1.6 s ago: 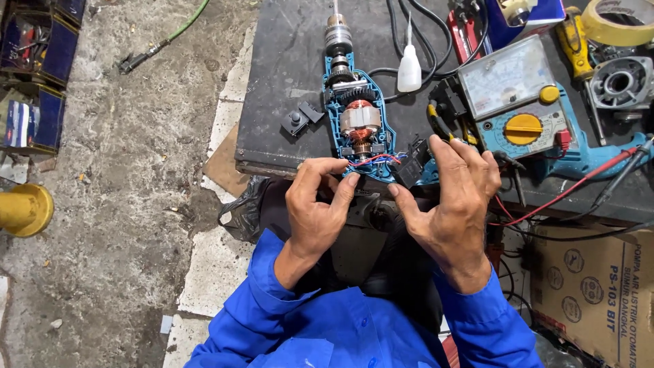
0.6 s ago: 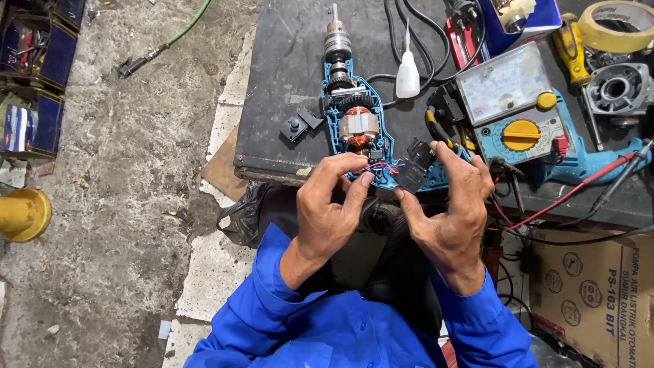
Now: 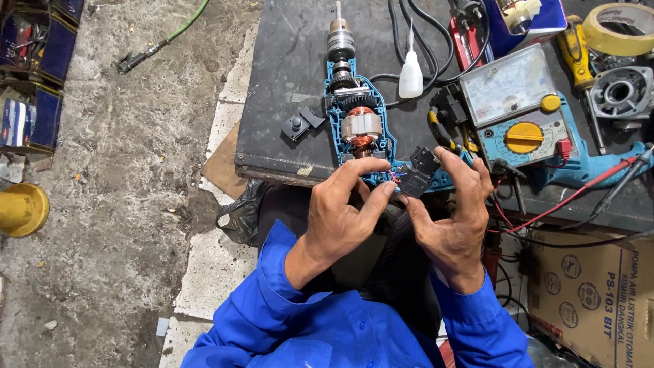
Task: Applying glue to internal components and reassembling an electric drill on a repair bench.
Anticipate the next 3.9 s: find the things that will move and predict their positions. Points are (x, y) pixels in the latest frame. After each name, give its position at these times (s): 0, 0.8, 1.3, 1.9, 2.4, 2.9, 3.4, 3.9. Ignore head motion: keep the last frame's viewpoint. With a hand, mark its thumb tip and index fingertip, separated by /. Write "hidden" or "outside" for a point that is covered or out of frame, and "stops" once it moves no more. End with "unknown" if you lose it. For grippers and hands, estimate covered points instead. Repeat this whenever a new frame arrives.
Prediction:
left hand: (391, 185)/(385, 169) (372, 181)/(385, 168) (352, 179)/(372, 166) (356, 185)/(354, 172) (342, 179)/(338, 170) (365, 194)/(351, 179) (371, 134)/(363, 124) (438, 81)/(414, 42)
right hand: (406, 193)/(444, 158) (402, 193)/(437, 164) (412, 184)/(443, 153) (405, 190)/(430, 164) (492, 209)/(510, 193) (495, 226)/(509, 212) (483, 157)/(536, 96) (494, 154)/(550, 87)

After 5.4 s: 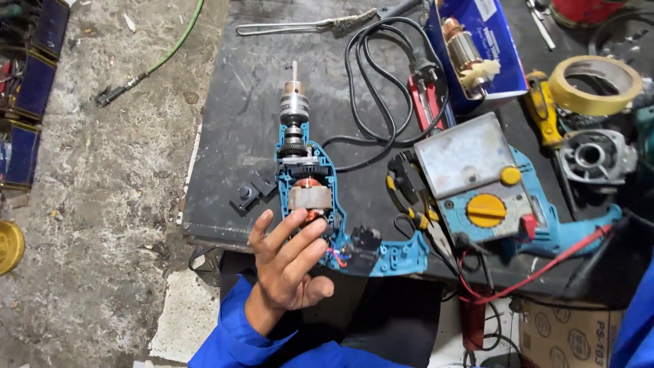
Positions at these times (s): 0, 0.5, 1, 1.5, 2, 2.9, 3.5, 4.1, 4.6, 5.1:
black power cord with plug: (390, 92) (390, 92) (390, 92) (376, 76) (366, 64) (399, 101) (425, 124) (469, 163) (486, 181) (481, 179)
left hand: (329, 293)/(322, 246) (349, 282)/(329, 230) (353, 295)/(324, 253) (355, 300)/(314, 262) (359, 293)/(321, 254) (361, 290)/(322, 251) (354, 288)/(318, 248) (355, 295)/(320, 257) (333, 282)/(349, 262) (334, 299)/(340, 245)

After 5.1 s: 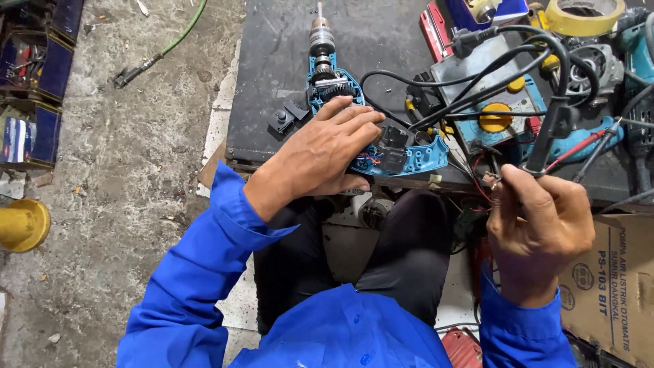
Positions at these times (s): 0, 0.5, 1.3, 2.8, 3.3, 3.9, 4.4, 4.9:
black trigger switch with wires: (391, 149) (391, 149) (391, 149) (391, 149) (391, 149) (391, 149) (391, 149) (373, 169)
black power cord with plug: (496, 82) (491, 103) (482, 146) hidden (497, 172) (479, 237) (441, 231) (421, 216)
left hand: (369, 189)/(376, 134) (353, 188)/(364, 149) (332, 192)/(360, 153) (371, 183)/(397, 139) (439, 216)/(450, 208) (368, 186)/(358, 173) (370, 189)/(397, 140) (376, 191)/(400, 149)
right hand: (499, 169)/(509, 167) (457, 176)/(459, 173) (418, 192)/(422, 184) unknown

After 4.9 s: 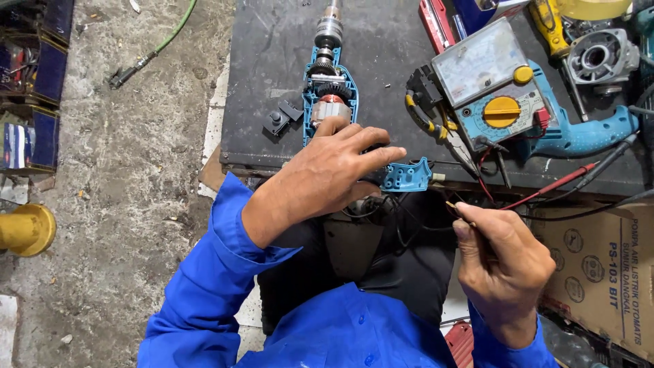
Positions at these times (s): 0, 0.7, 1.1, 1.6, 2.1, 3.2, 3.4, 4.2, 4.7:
black trigger switch with wires: (372, 174) (365, 174) (358, 180) (352, 189) (352, 192) (377, 157) stops
black power cord with plug: (424, 223) (401, 223) (390, 213) (367, 218) (364, 223) (378, 208) (378, 209) (372, 211) (372, 212)
left hand: (376, 195)/(401, 152) (369, 187)/(350, 165) (359, 188)/(345, 175) (349, 190)/(332, 197) (343, 190)/(343, 191) (331, 172)/(333, 155) (338, 181)/(334, 163) (318, 181)/(315, 169) (307, 185)/(301, 170)
right hand: (459, 219)/(463, 206) (415, 206)/(413, 191) (394, 193)/(389, 181) (373, 195)/(370, 180) (378, 193)/(373, 182) (393, 172)/(403, 156) (399, 168)/(406, 155) stops

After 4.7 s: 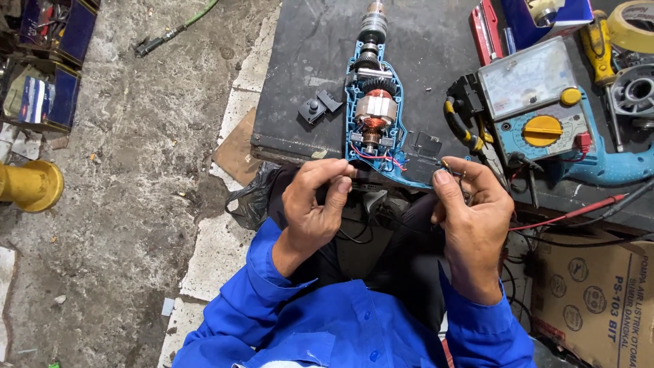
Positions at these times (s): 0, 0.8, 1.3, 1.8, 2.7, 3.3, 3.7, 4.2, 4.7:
black trigger switch with wires: (423, 157) (406, 160) (417, 166) (426, 153) (420, 157) stops
black power cord with plug: (409, 213) (435, 200) (430, 206) (397, 213) (395, 216) (396, 213) (385, 222) (385, 222) (362, 228)
left hand: (348, 177)/(345, 161) (408, 182)/(411, 151) (412, 189)/(421, 165) (380, 193)/(386, 198) (400, 170)/(404, 156) (361, 239)/(355, 211) (381, 182)/(373, 167) (358, 170)/(357, 162) (376, 188)/(382, 180)
right hand: (438, 172)/(444, 161) (422, 193)/(427, 167) (411, 195)/(431, 165) (442, 168)/(441, 152) (425, 178)/(437, 148) (442, 182)/(452, 153) (425, 197)/(449, 157) (390, 195)/(411, 170) (395, 189)/(414, 171)

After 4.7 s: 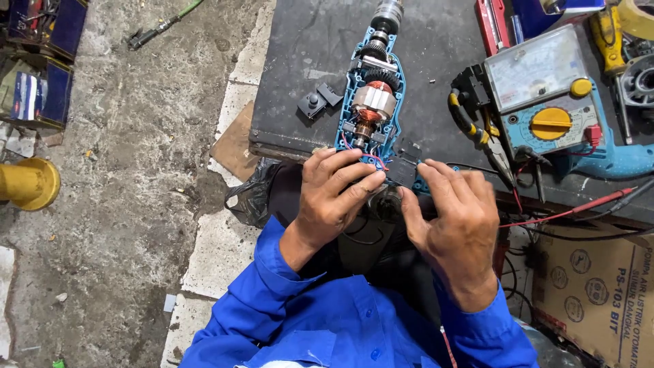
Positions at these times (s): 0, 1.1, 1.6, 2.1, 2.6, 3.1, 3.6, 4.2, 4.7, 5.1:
black trigger switch with wires: (403, 169) (409, 142) (407, 143) (409, 143) (407, 151) (406, 145) (407, 141) (407, 142) (404, 138) (406, 134)
left hand: (380, 185)/(386, 176) (390, 180)/(395, 176) (393, 177)/(403, 175) (384, 172)/(397, 174) (399, 180)/(438, 121) (379, 166)/(440, 123) (386, 159)/(438, 116) (385, 158)/(437, 116) (388, 152)/(437, 110) (391, 151)/(438, 109)
right hand: (399, 186)/(419, 166) (416, 162)/(423, 147) (406, 185)/(421, 149) (411, 169)/(411, 164) (412, 173)/(411, 175) (428, 176)/(425, 173) (424, 175)/(428, 161) (425, 176)/(424, 169) (424, 184)/(407, 173) (417, 182)/(406, 173)

